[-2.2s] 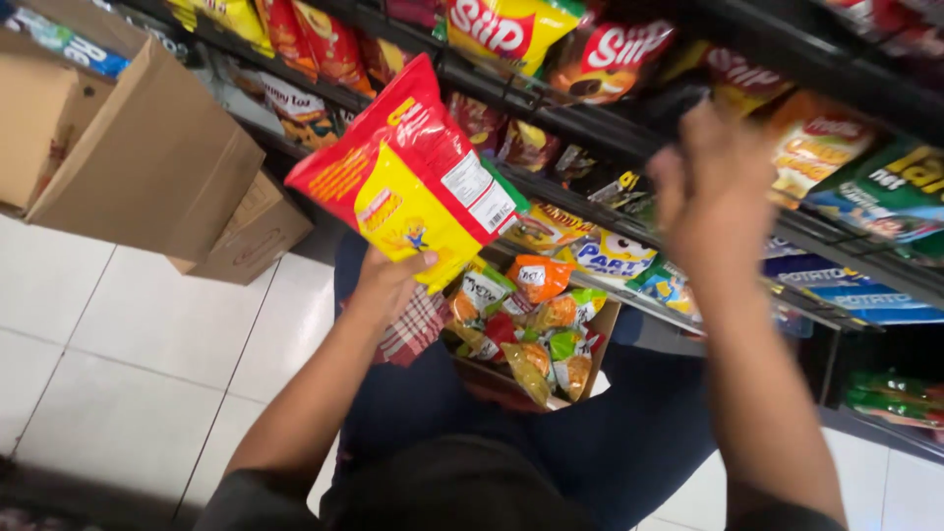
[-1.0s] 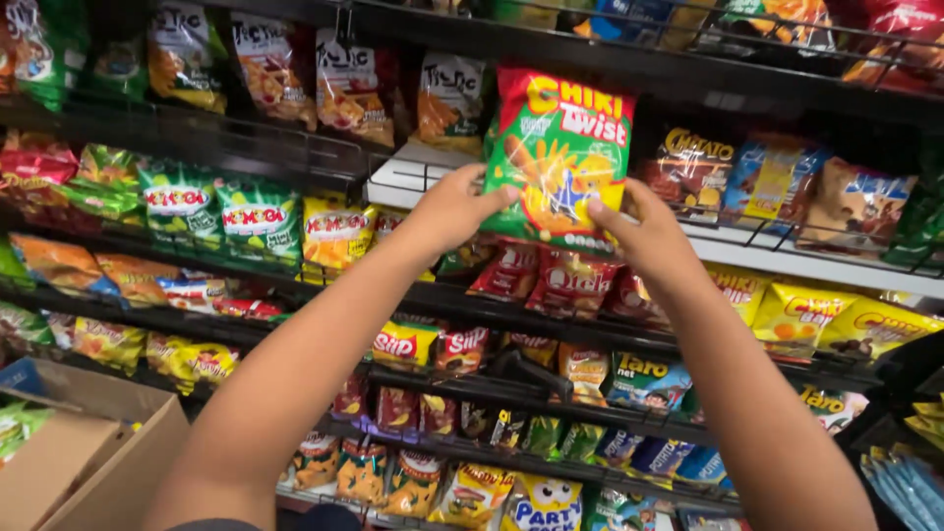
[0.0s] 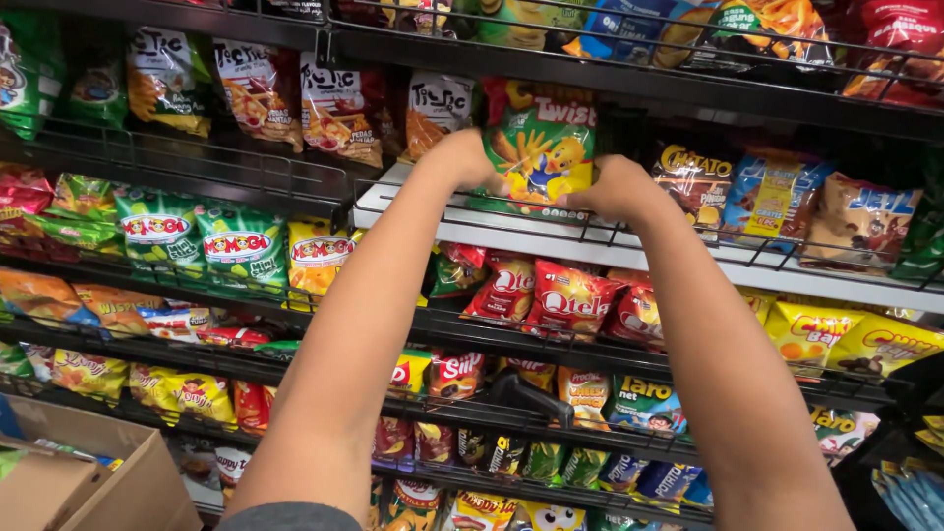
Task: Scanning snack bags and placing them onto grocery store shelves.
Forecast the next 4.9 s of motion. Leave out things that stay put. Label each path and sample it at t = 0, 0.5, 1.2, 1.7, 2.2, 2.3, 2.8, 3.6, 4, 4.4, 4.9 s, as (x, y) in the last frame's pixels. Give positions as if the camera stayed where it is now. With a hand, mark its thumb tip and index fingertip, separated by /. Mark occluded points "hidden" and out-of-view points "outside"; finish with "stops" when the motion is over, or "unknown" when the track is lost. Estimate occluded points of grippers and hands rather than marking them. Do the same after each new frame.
left hand: (501, 190)/(482, 162) (506, 188)/(480, 164) (512, 145)/(475, 131) outside outside outside outside outside outside outside outside
right hand: (561, 206)/(587, 184) (561, 190)/(587, 175) (583, 172)/(601, 160) outside outside outside outside outside outside outside outside

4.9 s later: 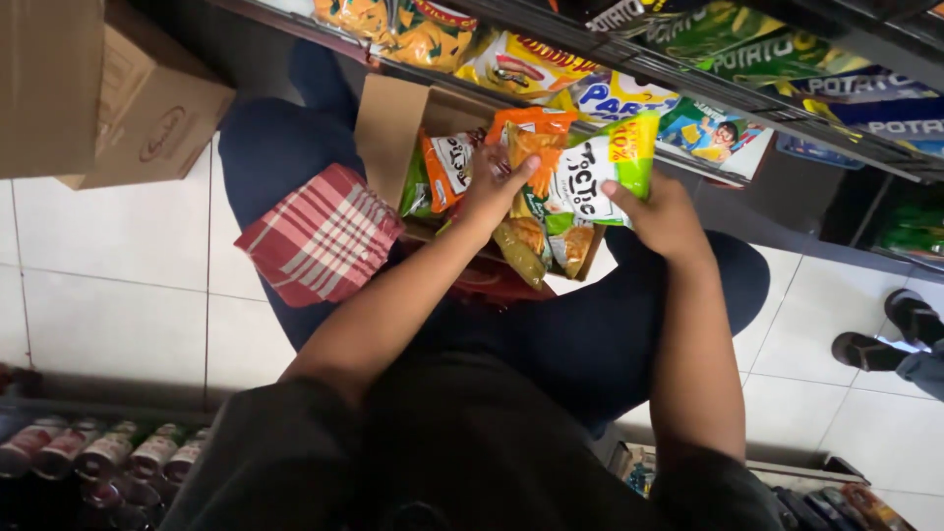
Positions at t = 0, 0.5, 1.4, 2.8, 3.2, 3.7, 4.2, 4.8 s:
green and white Tic Tic snack bag (extra 10%): (597, 177) (600, 175) (463, 246) (432, 139) (484, 179) (462, 212) (449, 155) (493, 171)
red plaid cloth: (320, 236) (320, 236) (320, 236) (580, 169) (597, 153) (486, 143) (488, 222) (582, 225)
left hand: (532, 161)/(505, 146) (546, 164)/(551, 154) (383, 248)/(444, 206) (413, 164)/(424, 129) (474, 186)/(479, 152) (475, 181)/(494, 166) (401, 135)/(460, 134) (474, 162)/(481, 137)
right hand: (606, 187)/(612, 182) (622, 187)/(619, 174) (521, 219)/(499, 185) (585, 177)/(593, 147) (602, 167)/(613, 135) (455, 194)/(466, 122) (482, 286)/(459, 240) (621, 212)/(588, 187)

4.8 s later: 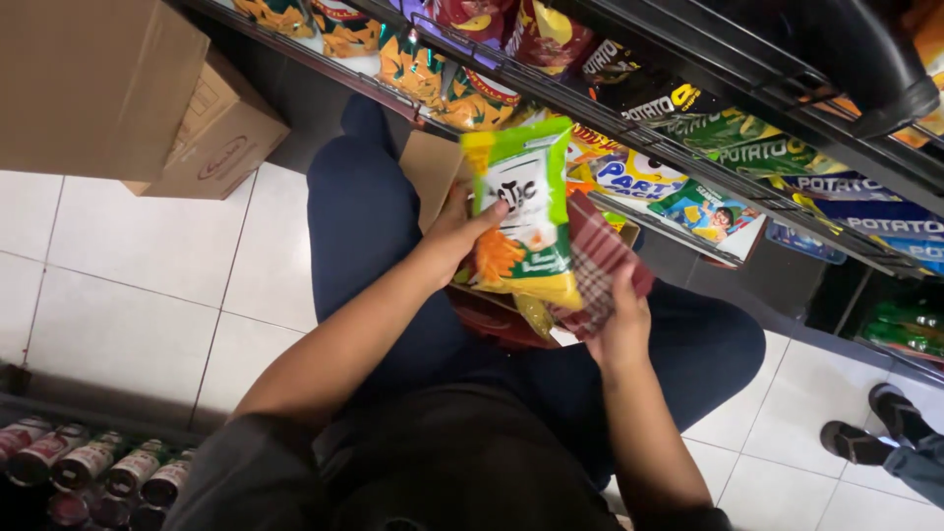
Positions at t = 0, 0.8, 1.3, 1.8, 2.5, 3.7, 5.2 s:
green and white Tic Tic snack bag (extra 10%): (522, 214) (498, 228) (491, 201) (255, 110) (470, 189) (445, 128) (417, 114)
red plaid cloth: (597, 268) (570, 195) (474, 237) (469, 241) (364, 276) stops
black handheld barcode scanner: (867, 59) (867, 59) (867, 59) (867, 59) (867, 59) outside (562, 251)
left hand: (503, 204)/(509, 185) (477, 186)/(522, 204) (470, 190)/(515, 194) (159, 82)/(227, 23) (452, 175)/(450, 140) (434, 162)/(431, 119) (409, 148)/(413, 113)
right hand: (631, 261)/(601, 238) (554, 216)/(591, 170) (451, 303)/(442, 248) (490, 276)/(493, 231) (512, 239)/(517, 206) (767, 49)/(838, 20) (567, 285)/(569, 245)

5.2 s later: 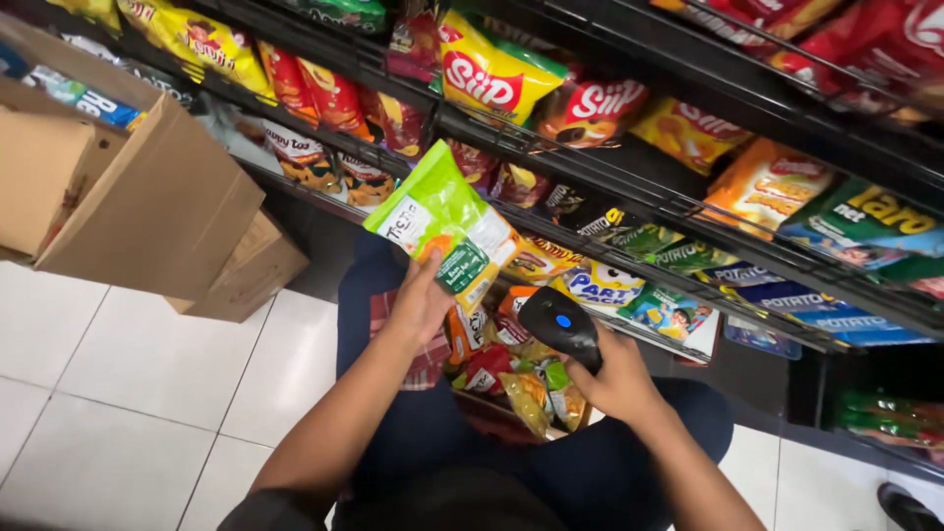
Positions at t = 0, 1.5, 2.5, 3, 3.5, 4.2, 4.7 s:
green and white Tic Tic snack bag (extra 10%): (443, 229) (444, 214) (901, 28) outside hidden outside outside
black handheld barcode scanner: (562, 324) (696, 157) (783, 187) (891, 225) stops
left hand: (437, 253)/(437, 228) (465, 267)/(453, 230) (684, 240)/(773, 23) outside unknown
right hand: (567, 360)/(566, 326) (683, 184)/(731, 143) (757, 154)/(799, 77) outside unknown

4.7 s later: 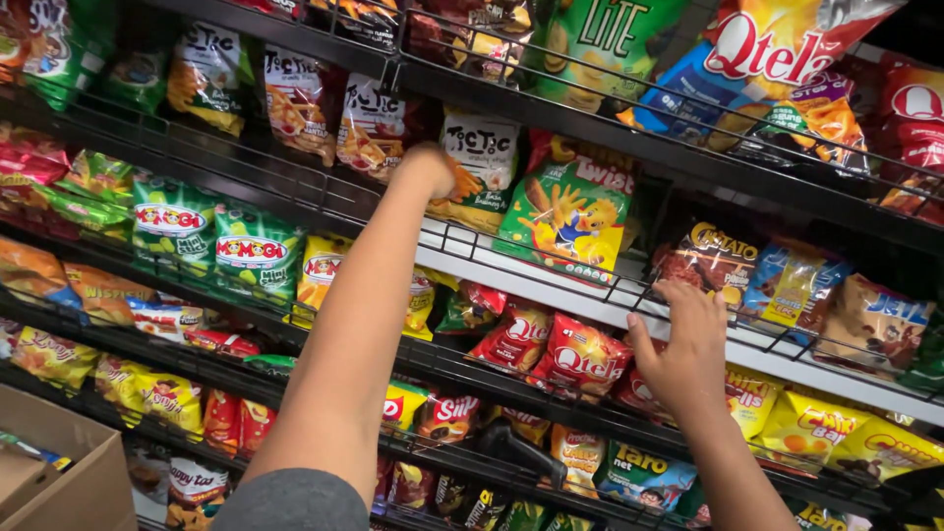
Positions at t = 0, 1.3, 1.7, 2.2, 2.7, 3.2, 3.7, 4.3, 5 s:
left hand: (448, 196)/(434, 178) (477, 162)/(468, 147) (469, 190)/(458, 175) (490, 181)/(471, 160) outside outside outside outside outside
right hand: (632, 320)/(658, 288) (633, 321)/(659, 286) (633, 321)/(662, 285) (631, 336)/(660, 295) outside outside outside outside outside

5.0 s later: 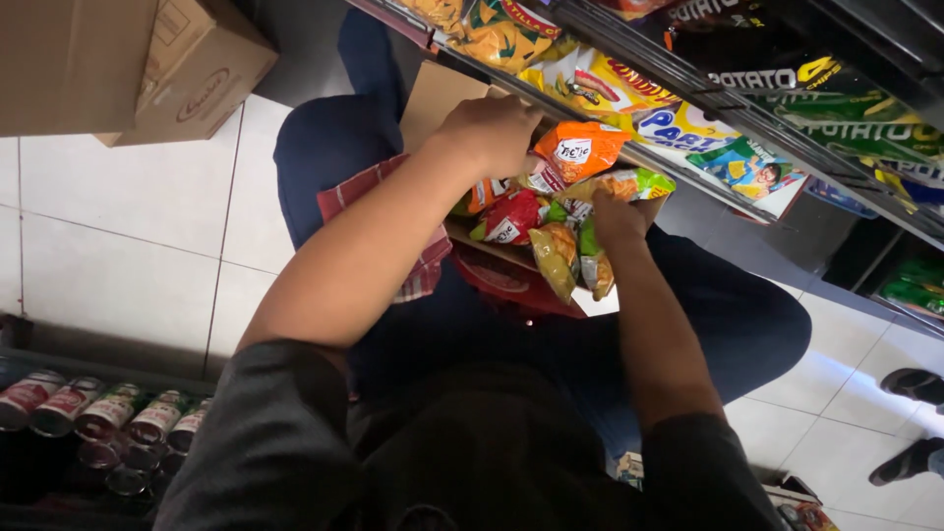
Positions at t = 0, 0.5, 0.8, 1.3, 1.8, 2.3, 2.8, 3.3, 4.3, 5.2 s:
green and white Tic Tic snack bag (extra 25%): (619, 187) (615, 184) (622, 176) (630, 161) (630, 158) (636, 158) (627, 182) (635, 192) (315, 162) (551, 203)
red plaid cloth: (381, 224) (381, 224) (381, 224) (381, 224) (381, 224) (381, 224) (381, 224) (381, 224) (405, 254) (633, 185)
left hand: (539, 170)/(534, 111) (552, 227)/(563, 135) (600, 189)/(587, 114) (614, 154)/(618, 117) (611, 133)/(605, 99) (604, 135)/(598, 106) (608, 155)/(609, 109) (605, 127)/(603, 132) (256, 152)/(328, 116) (566, 179)/(568, 149)
right hand: (605, 207)/(605, 198) (685, 211)/(680, 211) (680, 220)/(666, 217) (679, 201)/(662, 156) (653, 188)/(656, 156) (657, 191)/(658, 164) (646, 198)/(654, 166) (672, 198)/(669, 168) (436, 208)/(428, 181) (619, 178)/(640, 129)

